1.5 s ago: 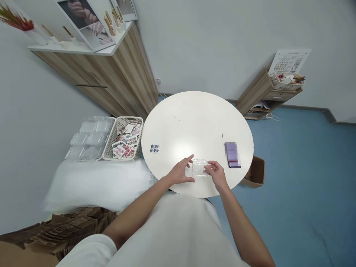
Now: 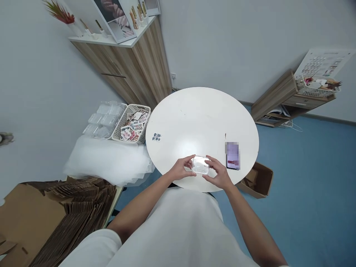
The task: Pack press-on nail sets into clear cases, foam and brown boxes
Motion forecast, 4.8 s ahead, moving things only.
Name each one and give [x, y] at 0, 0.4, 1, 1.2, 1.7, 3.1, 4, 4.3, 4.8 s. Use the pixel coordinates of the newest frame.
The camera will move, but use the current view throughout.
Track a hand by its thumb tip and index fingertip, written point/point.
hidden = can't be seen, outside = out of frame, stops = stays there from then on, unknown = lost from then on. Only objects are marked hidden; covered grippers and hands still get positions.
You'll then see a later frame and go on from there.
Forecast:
clear plastic hinged case: [200, 165] [200, 161] [196, 158] [193, 157] [192, 157] [194, 152] stops
left hand: [196, 176]/[196, 156] [196, 171]/[195, 154] [189, 171]/[189, 162] [186, 169]/[186, 162] [186, 167]/[186, 159] [188, 164]/[190, 159] [156, 151]/[156, 146] [150, 144]/[152, 137] [153, 142]/[157, 133]
right hand: [205, 177]/[205, 161] [204, 172]/[204, 159] [206, 154]/[201, 156] [202, 160]/[202, 157] [194, 164]/[197, 161] [196, 163]/[197, 159] [175, 157]/[178, 148] [164, 150]/[167, 142] [161, 143]/[164, 135]

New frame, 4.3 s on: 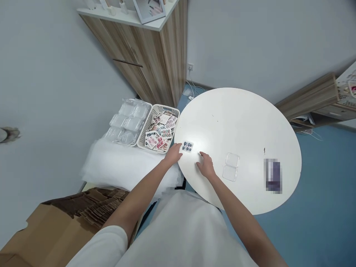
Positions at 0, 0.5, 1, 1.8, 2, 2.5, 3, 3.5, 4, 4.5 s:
card of dark blue press-on nails: [187, 147] [189, 146] [189, 147] [200, 155] [207, 164] [230, 182] [231, 175] stops
left hand: [181, 154]/[183, 145] [183, 150]/[186, 141] [183, 151]/[186, 141] [193, 160]/[196, 148] [201, 168]/[205, 156] [223, 187]/[226, 174] [225, 180]/[228, 169] [223, 178]/[226, 166] [223, 178]/[227, 166] [224, 178]/[223, 165]
right hand: [199, 163]/[200, 153] [192, 153]/[194, 144] [192, 153]/[194, 144] [202, 163]/[206, 151] [210, 172]/[215, 159] [233, 190]/[235, 176] [234, 183]/[235, 170] [233, 181]/[234, 169] [233, 181]/[235, 169] [235, 181]/[238, 169]

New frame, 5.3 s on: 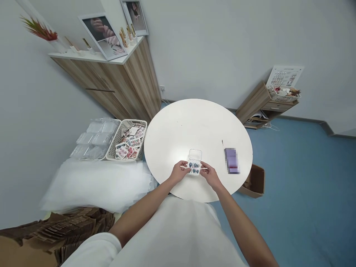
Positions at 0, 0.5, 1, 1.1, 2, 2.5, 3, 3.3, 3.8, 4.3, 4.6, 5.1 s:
clear plastic hinged case: [195, 162] [195, 164] [199, 165] [199, 165] [199, 168] [197, 166] [192, 165] [176, 159] [155, 155] [153, 150] stops
card of dark blue press-on nails: [194, 168] [195, 171] [198, 173] [198, 173] [199, 169] [198, 166] [192, 166] [177, 160] [155, 155] [153, 150] stops
left hand: [190, 168]/[188, 164] [189, 170]/[188, 167] [192, 172]/[191, 169] [191, 172]/[191, 168] [193, 169]/[192, 166] [194, 169]/[190, 163] [188, 170]/[184, 164] [170, 164]/[168, 157] [152, 159]/[150, 154] [151, 154]/[149, 149] [152, 155]/[149, 149] [148, 164]/[145, 157]
right hand: [201, 171]/[201, 162] [202, 172]/[201, 164] [206, 163]/[204, 157] [207, 163]/[204, 157] [211, 160]/[204, 159] [205, 170]/[205, 164] [197, 168]/[198, 162] [180, 163]/[184, 159] [156, 157]/[162, 153] [154, 153]/[158, 148] [154, 154]/[157, 149] [156, 160]/[160, 151]

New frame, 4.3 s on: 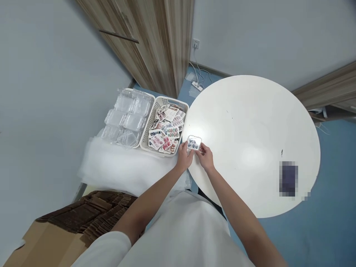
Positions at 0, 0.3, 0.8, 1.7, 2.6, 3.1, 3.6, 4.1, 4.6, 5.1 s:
white foam sheet: hidden hidden hidden [141, 168] [191, 156] [235, 164] [234, 159] [234, 156] stops
left hand: [193, 150]/[188, 141] [193, 151]/[189, 141] [190, 163]/[186, 153] [165, 189]/[158, 181] [185, 178]/[173, 166] [221, 179]/[221, 166] [222, 182]/[222, 170] [226, 183]/[227, 171] [221, 180]/[222, 168] [193, 151]/[186, 139]
right hand: [197, 151]/[200, 143] [196, 151]/[198, 144] [200, 161]/[204, 150] [163, 178]/[156, 175] [213, 184]/[203, 169] [254, 194]/[259, 180] [251, 190]/[253, 179] [246, 189]/[246, 177] [243, 186]/[246, 175] [205, 168]/[208, 154]

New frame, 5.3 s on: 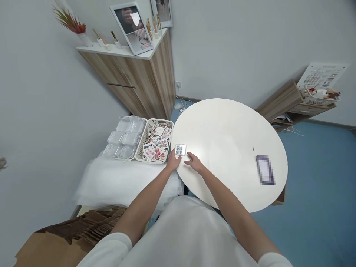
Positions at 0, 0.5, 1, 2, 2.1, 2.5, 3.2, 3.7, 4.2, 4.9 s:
clear plastic hinged case: [180, 150] [202, 158] [228, 174] [230, 175] [230, 175] [230, 175] [230, 175] [229, 177] hidden hidden
card of dark blue press-on nails: [180, 150] [202, 161] [228, 174] [230, 175] [230, 175] [230, 175] [230, 175] hidden hidden hidden
left hand: [179, 157]/[175, 149] [196, 165]/[195, 158] [222, 181]/[222, 173] [217, 189]/[218, 184] [216, 184]/[217, 184] [216, 181]/[215, 182] [213, 176]/[216, 170] [223, 186]/[223, 176] [227, 183]/[224, 181] [214, 168]/[212, 171]
right hand: [185, 162]/[187, 152] [206, 169]/[206, 162] [233, 186]/[229, 177] [232, 187]/[228, 188] [232, 190]/[229, 185] [242, 188]/[238, 188] [236, 180]/[232, 174] [229, 186]/[227, 180] [232, 185]/[230, 182] [234, 172]/[230, 170]

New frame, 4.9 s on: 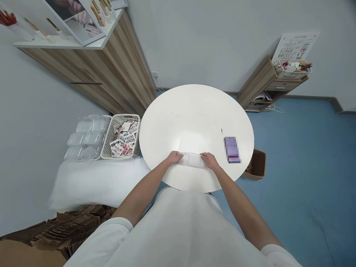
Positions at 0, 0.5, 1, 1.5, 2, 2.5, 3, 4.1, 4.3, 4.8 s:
white foam sheet: [191, 154] [192, 154] [193, 162] [190, 157] [190, 157] [194, 157] [197, 161] [184, 160] [184, 162] [188, 158]
left hand: [183, 156]/[182, 159] [188, 165]/[191, 155] [191, 175]/[192, 166] [183, 159]/[181, 161] [178, 158]/[177, 156] [195, 170]/[195, 160] [199, 179]/[200, 166] [178, 169]/[175, 163] [178, 167]/[172, 162] [188, 168]/[189, 169]
right hand: [203, 156]/[200, 155] [197, 169]/[196, 162] [200, 176]/[198, 171] [198, 157]/[197, 156] [203, 155]/[203, 151] [203, 161]/[206, 155] [205, 165]/[206, 161] [194, 170]/[195, 158] [192, 172]/[194, 160] [190, 172]/[191, 160]

